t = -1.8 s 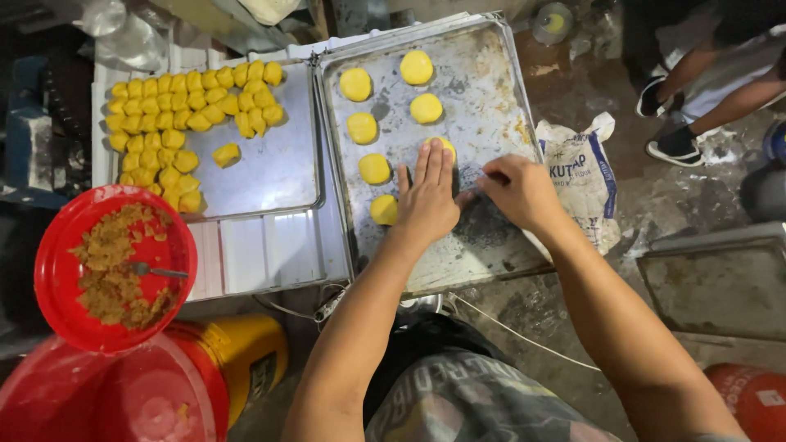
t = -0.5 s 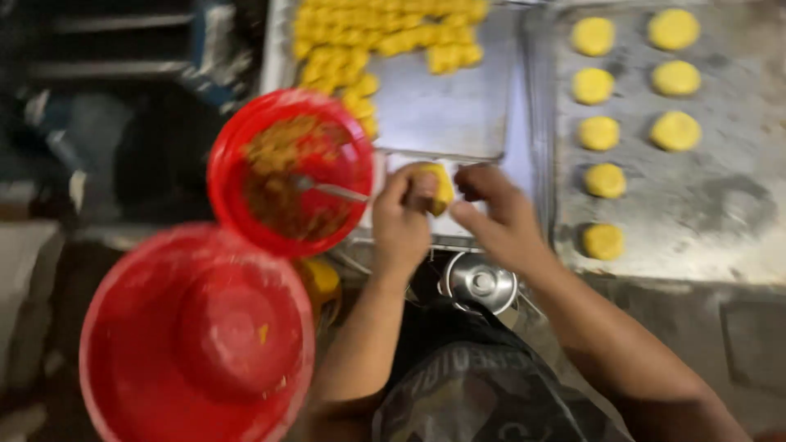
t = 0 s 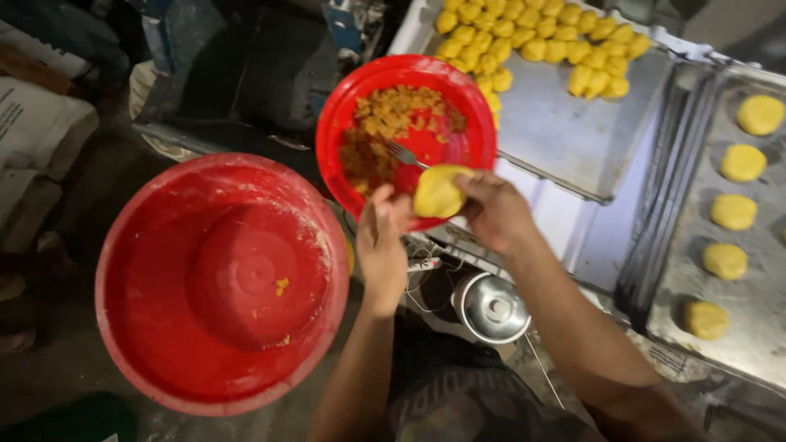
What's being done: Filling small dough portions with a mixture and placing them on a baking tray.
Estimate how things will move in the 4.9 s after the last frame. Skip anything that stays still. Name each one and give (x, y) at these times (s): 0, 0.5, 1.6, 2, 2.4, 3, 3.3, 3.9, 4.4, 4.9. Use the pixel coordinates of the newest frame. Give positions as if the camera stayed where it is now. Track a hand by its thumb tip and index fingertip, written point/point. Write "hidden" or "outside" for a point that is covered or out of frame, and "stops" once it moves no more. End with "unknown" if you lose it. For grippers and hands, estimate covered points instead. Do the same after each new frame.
yellow dough portion: (441, 192) (398, 121) (482, 146) (425, 143) (439, 163) (642, 274) (776, 327) outside outside outside
left hand: (390, 203)/(388, 194) (351, 210)/(341, 202) (441, 126)/(479, 122) (421, 173)/(415, 122) (436, 207)/(429, 137) (627, 302)/(643, 244) (750, 332)/(771, 309) (784, 332)/outside (775, 310)/outside (783, 347)/outside
right hand: (466, 178)/(464, 180) (396, 131)/(398, 131) (482, 154)/(490, 136) (457, 179)/(455, 118) (442, 163)/(452, 146) (635, 303)/(662, 253) (764, 358)/outside outside outside outside

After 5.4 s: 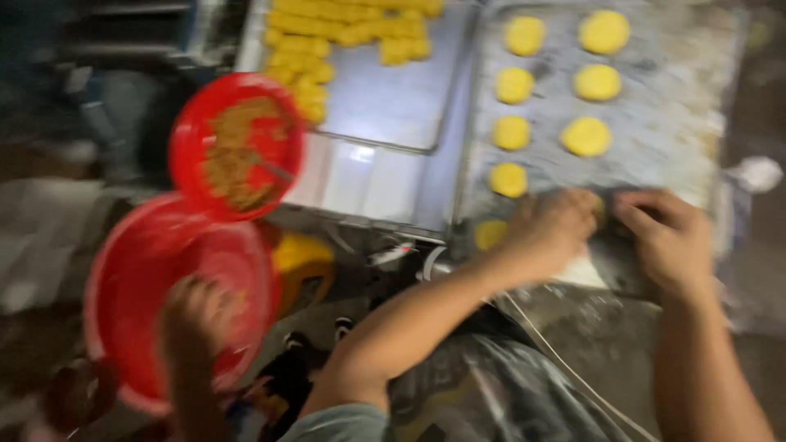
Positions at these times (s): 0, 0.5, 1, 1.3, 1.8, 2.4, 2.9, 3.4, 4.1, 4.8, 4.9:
yellow dough portion: (594, 209) (572, 214) (573, 189) (564, 188) (578, 192) stops
yellow dough portion: (322, 74) (322, 74) (322, 74) (322, 74) (322, 74) (322, 74) (322, 74) (322, 74) (308, 50) (351, 224) (348, 226)
left hand: (583, 245)/(580, 226) (573, 218)/(572, 201) (492, 202)/(487, 182) (488, 211)/(484, 194) (592, 241)/(578, 186) (597, 253)/(596, 188) (514, 219)/(518, 193) (370, 281)/(369, 268) (317, 255)/(320, 236) (345, 224)/(349, 208) (336, 223)/(345, 211)
right hand: (623, 213)/(621, 205) (596, 217)/(609, 196) (589, 184)/(590, 176) (580, 190)/(589, 180) (632, 210)/(638, 191) (611, 214)/(614, 192) (658, 204)/(659, 186) (357, 83)/(363, 79) (325, 48)/(323, 40) (352, 236)/(358, 230) (348, 237)/(354, 231)

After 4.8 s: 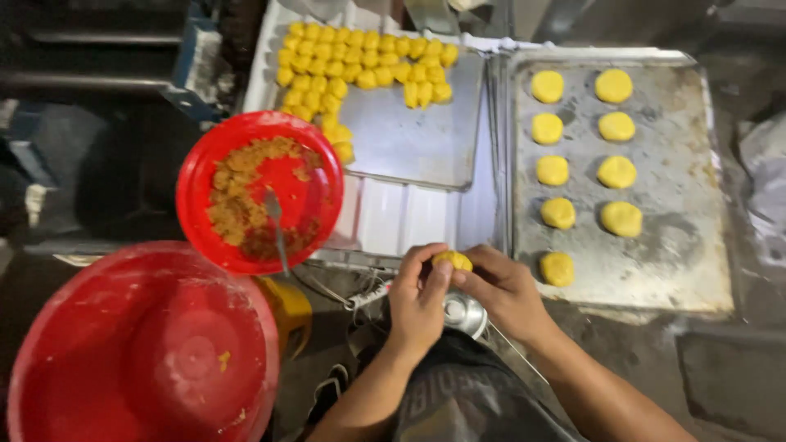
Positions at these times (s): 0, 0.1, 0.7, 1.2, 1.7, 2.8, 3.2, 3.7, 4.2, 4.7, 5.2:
yellow dough portion: (452, 263) (448, 266) (409, 277) (342, 184) (271, 148) (273, 139) (307, 140) (295, 166) (368, 193) (348, 156) (281, 158)
left hand: (449, 263)/(447, 247) (440, 264)/(440, 250) (398, 256)/(407, 270) (303, 297)/(302, 288) (256, 274)/(246, 267) (195, 322)/(162, 330) (226, 269)/(176, 263) (264, 290)/(237, 290) (337, 188)/(355, 166) (287, 139)/(330, 127) (216, 188)/(198, 178)
right hand: (454, 276)/(453, 269) (448, 277)/(449, 270) (419, 273)/(418, 269) (353, 181)/(355, 173) (281, 158)/(280, 157) (287, 156)/(284, 147) (309, 153)/(312, 138) (308, 175)/(304, 176) (383, 192)/(390, 179) (352, 159)/(363, 149) (288, 159)/(295, 148)

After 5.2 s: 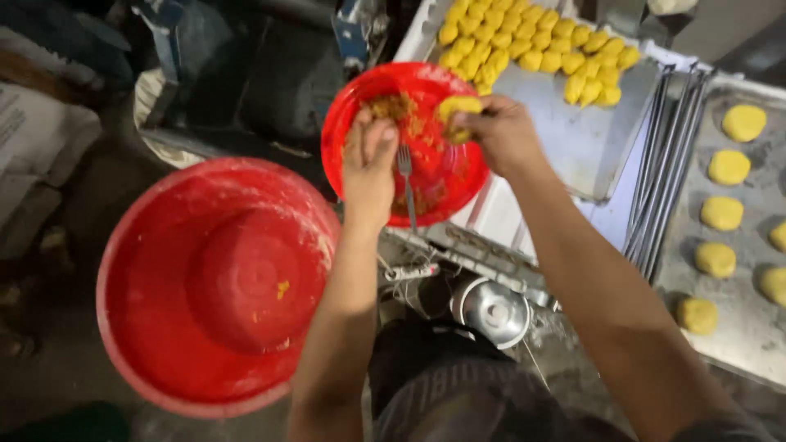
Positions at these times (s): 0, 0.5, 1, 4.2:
yellow dough portion: (458, 115) (625, 194) outside (762, 276)
left hand: (397, 128)/(368, 112) (614, 185)/(623, 164) outside (770, 302)/(761, 276)
right hand: (457, 119)/(468, 109) (619, 191)/(636, 181) outside (718, 280)/(713, 248)

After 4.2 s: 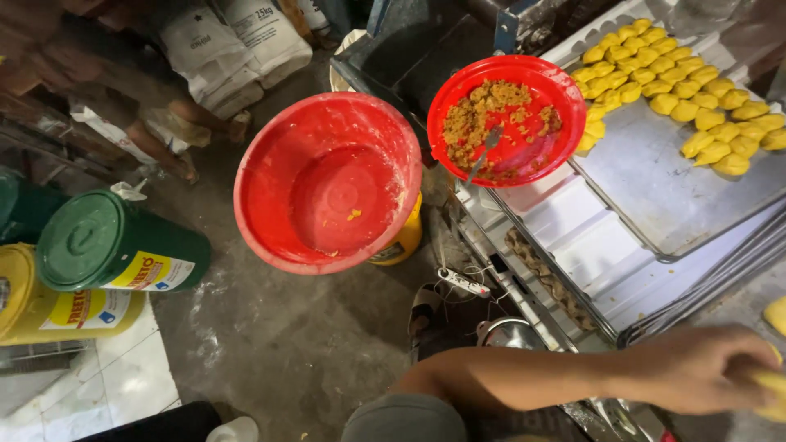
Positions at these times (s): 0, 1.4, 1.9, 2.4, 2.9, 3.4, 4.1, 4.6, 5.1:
yellow dough portion: (769, 383) outside outside outside outside outside stops
yellow dough portion: (732, 165) (732, 165) (732, 165) (732, 165) (732, 165) (732, 165) hidden hidden (690, 196)
left hand: (755, 402)/(767, 381) (675, 390)/(675, 366) (744, 349)/(722, 329) (733, 356)/(724, 323) (690, 397)/(694, 376) (601, 338)/(606, 320) (367, 331)/(365, 335) (389, 317)/(384, 317) (456, 272)/(473, 256)
right hand: (725, 377)/(738, 343) outside outside outside outside outside (552, 68)/(542, 41) unknown

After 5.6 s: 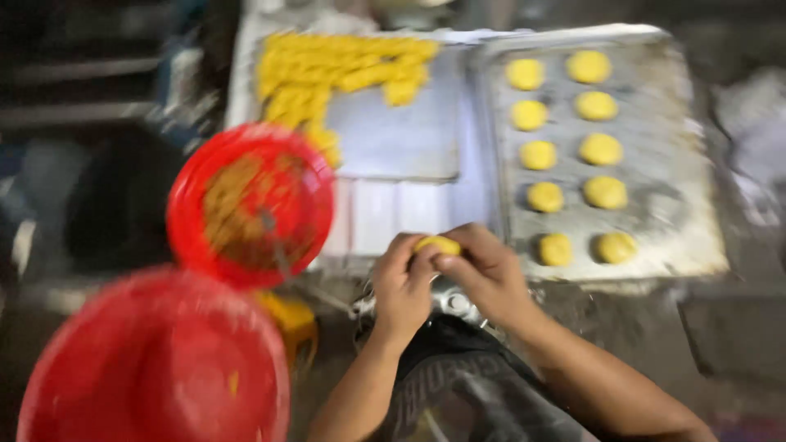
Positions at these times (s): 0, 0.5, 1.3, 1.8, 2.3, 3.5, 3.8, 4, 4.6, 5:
yellow dough portion: (436, 247) (431, 246) (462, 276) (278, 169) (264, 186) (278, 194) (279, 202) (275, 197) (393, 216) (521, 218)
left hand: (445, 251)/(436, 247) (413, 252)/(417, 245) (388, 294)/(383, 258) (229, 324)/(219, 316) (248, 295)/(239, 288) (240, 305)/(221, 302) (241, 309)/(219, 305) (197, 315)/(158, 320) (354, 208)/(382, 185) (525, 257)/(526, 185)
right hand: (442, 263)/(442, 241) (468, 264)/(467, 261) (482, 287)/(470, 269) (272, 186)/(261, 168) (262, 196)/(258, 195) (276, 208)/(269, 199) (276, 211)/(275, 209) (265, 208)/(264, 192) (391, 219)/(396, 197) (559, 252)/(577, 185)

